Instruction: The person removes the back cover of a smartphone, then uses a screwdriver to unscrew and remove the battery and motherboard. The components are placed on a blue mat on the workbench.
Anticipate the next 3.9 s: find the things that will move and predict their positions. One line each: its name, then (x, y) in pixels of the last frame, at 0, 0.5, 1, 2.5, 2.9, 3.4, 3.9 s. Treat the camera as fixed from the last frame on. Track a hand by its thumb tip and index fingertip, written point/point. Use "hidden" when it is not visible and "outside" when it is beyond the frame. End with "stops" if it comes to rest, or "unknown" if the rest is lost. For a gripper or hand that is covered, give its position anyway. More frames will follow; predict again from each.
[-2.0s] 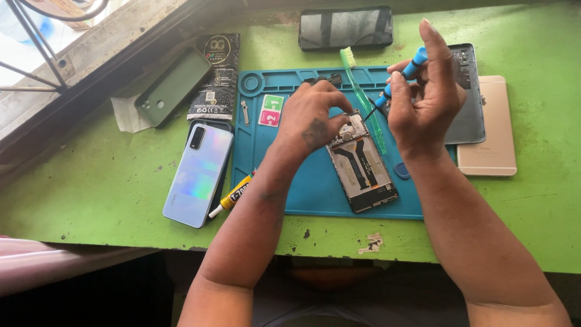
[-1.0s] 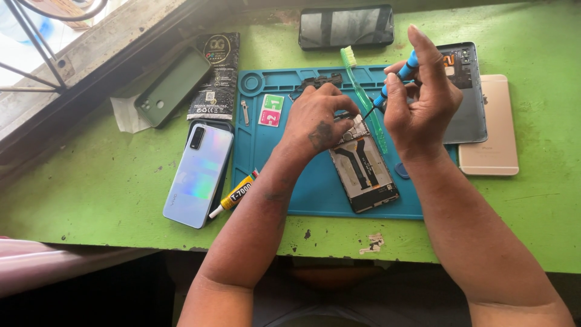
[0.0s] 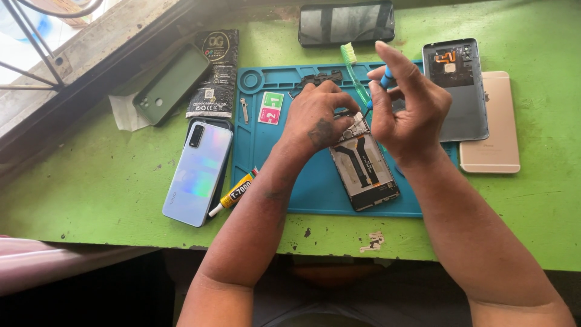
right hand: (378, 78)/(382, 48) (387, 80)/(390, 42) (391, 80)/(396, 39) (390, 79)/(393, 41) (380, 79)/(378, 58) (375, 84)/(373, 48) (380, 82)/(383, 40)

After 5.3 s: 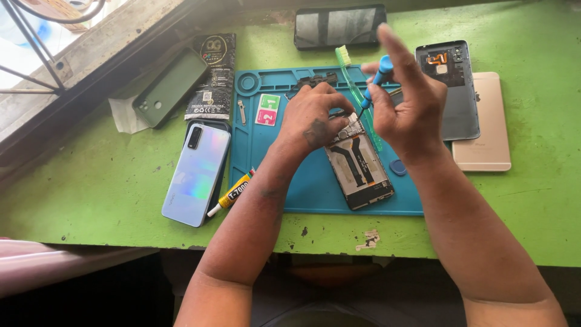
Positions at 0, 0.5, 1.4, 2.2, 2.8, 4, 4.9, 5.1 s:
right hand: (378, 84)/(386, 33) (366, 89)/(365, 54) (362, 97)/(363, 52) (366, 80)/(365, 59) (381, 75)/(380, 45) (372, 80)/(370, 52) (380, 81)/(375, 42) (371, 84)/(369, 47)

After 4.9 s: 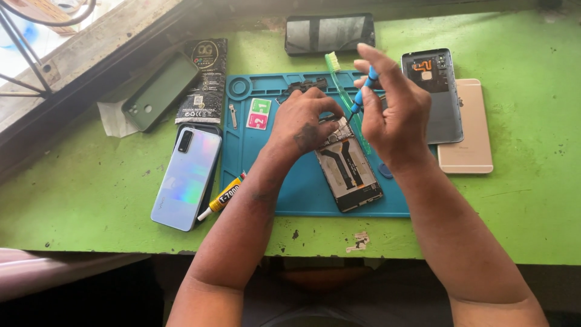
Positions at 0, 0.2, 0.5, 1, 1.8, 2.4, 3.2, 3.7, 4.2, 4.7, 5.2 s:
blue precision screwdriver: (363, 94) (360, 98) (364, 99) (366, 98) (364, 97) (384, 85) (390, 91) (385, 93) (378, 97) stops
left hand: (338, 124)/(342, 117) (338, 124)/(342, 118) (338, 124)/(343, 118) (337, 124)/(342, 117) (337, 124)/(342, 118) (336, 121)/(342, 114) (319, 109)/(316, 111) (301, 99)/(305, 96) (348, 128)/(347, 123) stops
right hand: (370, 87)/(365, 49) (361, 90)/(359, 54) (361, 86)/(364, 65) (368, 88)/(374, 44) (363, 89)/(369, 46) (390, 74)/(419, 26) (394, 75)/(424, 24) (386, 79)/(408, 29) (378, 82)/(382, 49) stops

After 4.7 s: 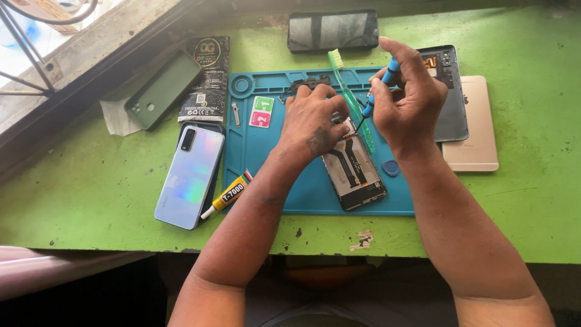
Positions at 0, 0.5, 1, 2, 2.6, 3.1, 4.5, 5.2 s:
blue precision screwdriver: (377, 94) (377, 94) (378, 94) (370, 109) (377, 111) (370, 115) (375, 111) (371, 114)
right hand: (379, 78)/(380, 44) (380, 78)/(381, 44) (381, 77)/(381, 44) (368, 93)/(360, 76) (373, 105)/(380, 73) (365, 109)/(367, 88) (374, 103)/(383, 68) (368, 102)/(370, 81)

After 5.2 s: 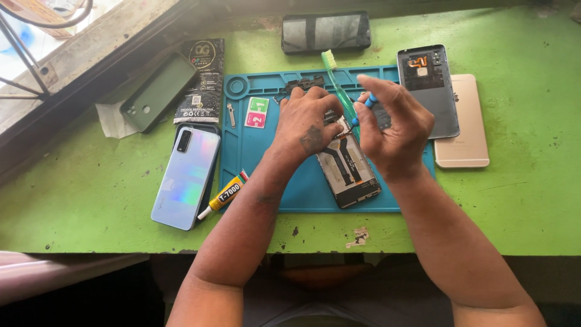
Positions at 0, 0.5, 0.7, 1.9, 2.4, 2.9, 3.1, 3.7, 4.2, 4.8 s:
right hand: (360, 99)/(361, 78) (365, 99)/(379, 64) (359, 99)/(361, 80) (371, 103)/(375, 70) (369, 102)/(372, 73) (361, 102)/(364, 80) (368, 104)/(374, 73) stops

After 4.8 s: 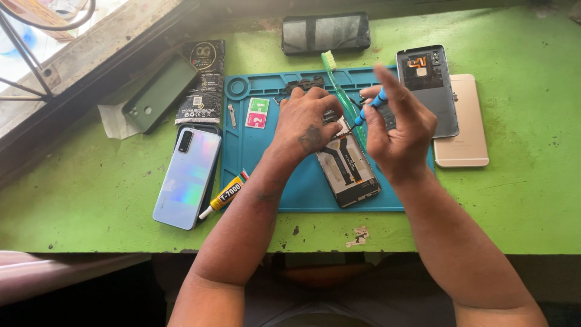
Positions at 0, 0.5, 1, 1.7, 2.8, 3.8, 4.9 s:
blue precision screwdriver: (369, 110) (366, 107) (363, 111) (395, 94) (396, 90) (384, 97) (402, 85)
left hand: (341, 126)/(337, 117) (342, 126)/(338, 117) (342, 126)/(338, 118) (336, 116)/(340, 118) (319, 105)/(318, 106) (315, 83)/(318, 77) (383, 172)/(380, 154)
right hand: (369, 102)/(375, 71) (369, 104)/(368, 74) (360, 106)/(362, 84) (405, 85)/(455, 41) (408, 84)/(461, 43) (391, 89)/(439, 47) (411, 77)/(471, 38)

